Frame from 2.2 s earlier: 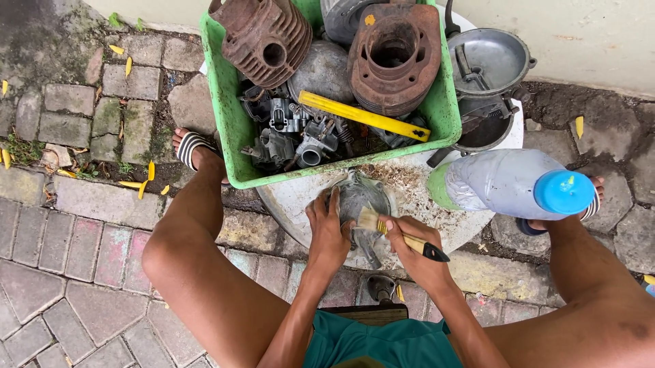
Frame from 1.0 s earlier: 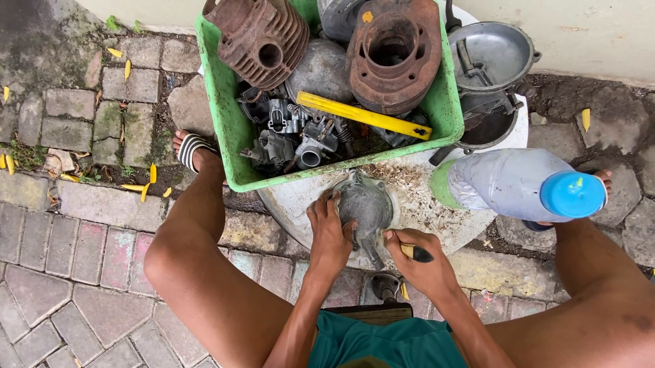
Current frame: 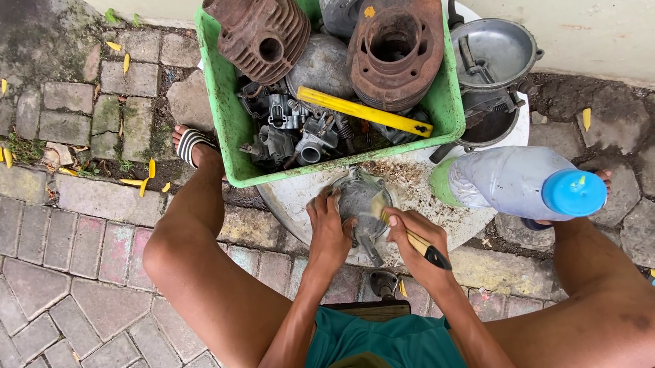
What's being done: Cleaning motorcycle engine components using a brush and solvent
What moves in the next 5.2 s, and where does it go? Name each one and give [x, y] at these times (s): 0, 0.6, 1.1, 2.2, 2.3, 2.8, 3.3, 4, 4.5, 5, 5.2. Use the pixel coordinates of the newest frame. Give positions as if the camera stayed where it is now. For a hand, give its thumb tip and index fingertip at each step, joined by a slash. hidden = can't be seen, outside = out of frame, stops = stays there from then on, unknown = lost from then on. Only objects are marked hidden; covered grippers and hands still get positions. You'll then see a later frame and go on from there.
wooden paintbrush with black-tipped handle: [410, 236] [393, 226] [376, 222] [376, 222] [389, 212] [374, 212] [370, 222] [394, 235] [410, 243] [403, 257] [401, 250]
left hand: [355, 222]/[339, 199] [354, 227]/[338, 198] [357, 227]/[340, 194] [356, 228]/[336, 187] [358, 228]/[336, 187] [354, 229]/[330, 190] [352, 233]/[328, 194] [355, 233]/[332, 192] [355, 231]/[329, 197] [364, 238]/[351, 254] [360, 239]/[359, 262]
right hand: [393, 220]/[382, 205] [378, 216]/[367, 208] [359, 207]/[346, 204] [362, 215]/[350, 208] [377, 196]/[366, 185] [360, 206]/[350, 200] [359, 217]/[347, 215] [382, 228]/[369, 217] [402, 231]/[387, 222] [389, 242]/[379, 250] [395, 246]/[386, 248]

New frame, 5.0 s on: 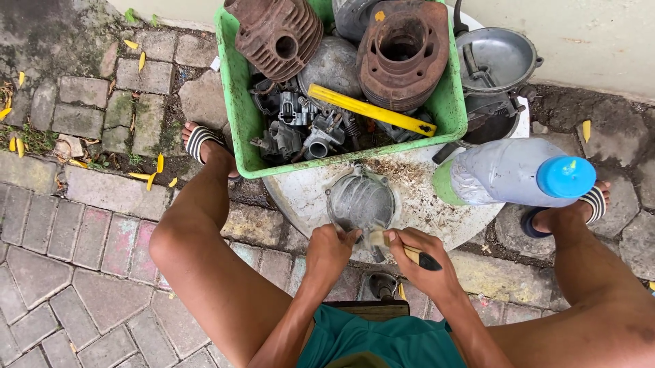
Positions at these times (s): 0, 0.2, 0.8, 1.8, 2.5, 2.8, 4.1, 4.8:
wooden paintbrush with black-tipped handle: [404, 250] [403, 245] [411, 248] [443, 243] [433, 243] [431, 224] [394, 210] [398, 214]
round gray metal engine cover with spout: [361, 202] [361, 203] [360, 203] [360, 203] [361, 204] [360, 212] [367, 216] [377, 212]
left hand: [366, 234]/[353, 249] [362, 235]/[360, 258] [365, 234]/[367, 247] [374, 240]/[380, 267] [345, 225]/[356, 249] [349, 225]/[350, 251] [352, 230]/[336, 212] [361, 232]/[346, 211]
right hand: [391, 236]/[381, 244] [397, 241]/[387, 243] [400, 238]/[389, 238] [432, 229]/[419, 222] [417, 226]/[401, 216] [427, 210]/[409, 197] [381, 197]/[373, 186] [382, 200]/[371, 189]

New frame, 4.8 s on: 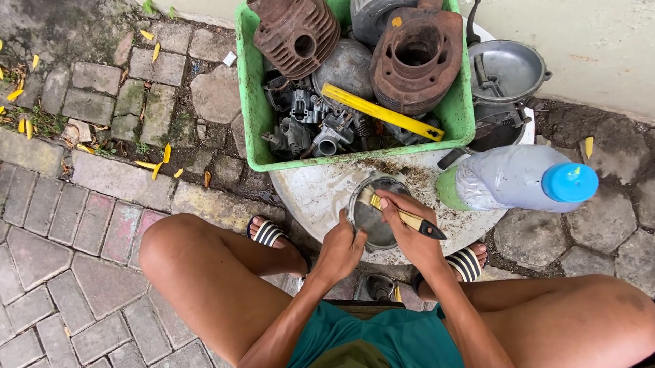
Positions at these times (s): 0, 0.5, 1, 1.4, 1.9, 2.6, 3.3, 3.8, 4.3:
wooden paintbrush with black-tipped handle: [401, 215] [396, 220] [410, 218] [407, 220] [411, 224] [421, 224] [421, 220] [418, 224] [432, 222]
left hand: [363, 231]/[349, 210] [363, 232]/[349, 209] [361, 231]/[341, 208] [359, 228]/[339, 206] [364, 230]/[345, 209] [367, 230]/[351, 210] [359, 222]/[347, 204] [348, 207]/[345, 192] [350, 204]/[346, 192]
right hand: [386, 200]/[377, 189] [384, 219]/[377, 215] [395, 207]/[383, 204] [400, 219]/[390, 214] [403, 215]/[392, 209] [407, 213]/[397, 202] [411, 206]/[407, 193] [409, 209]/[400, 200] [416, 212]/[415, 208]

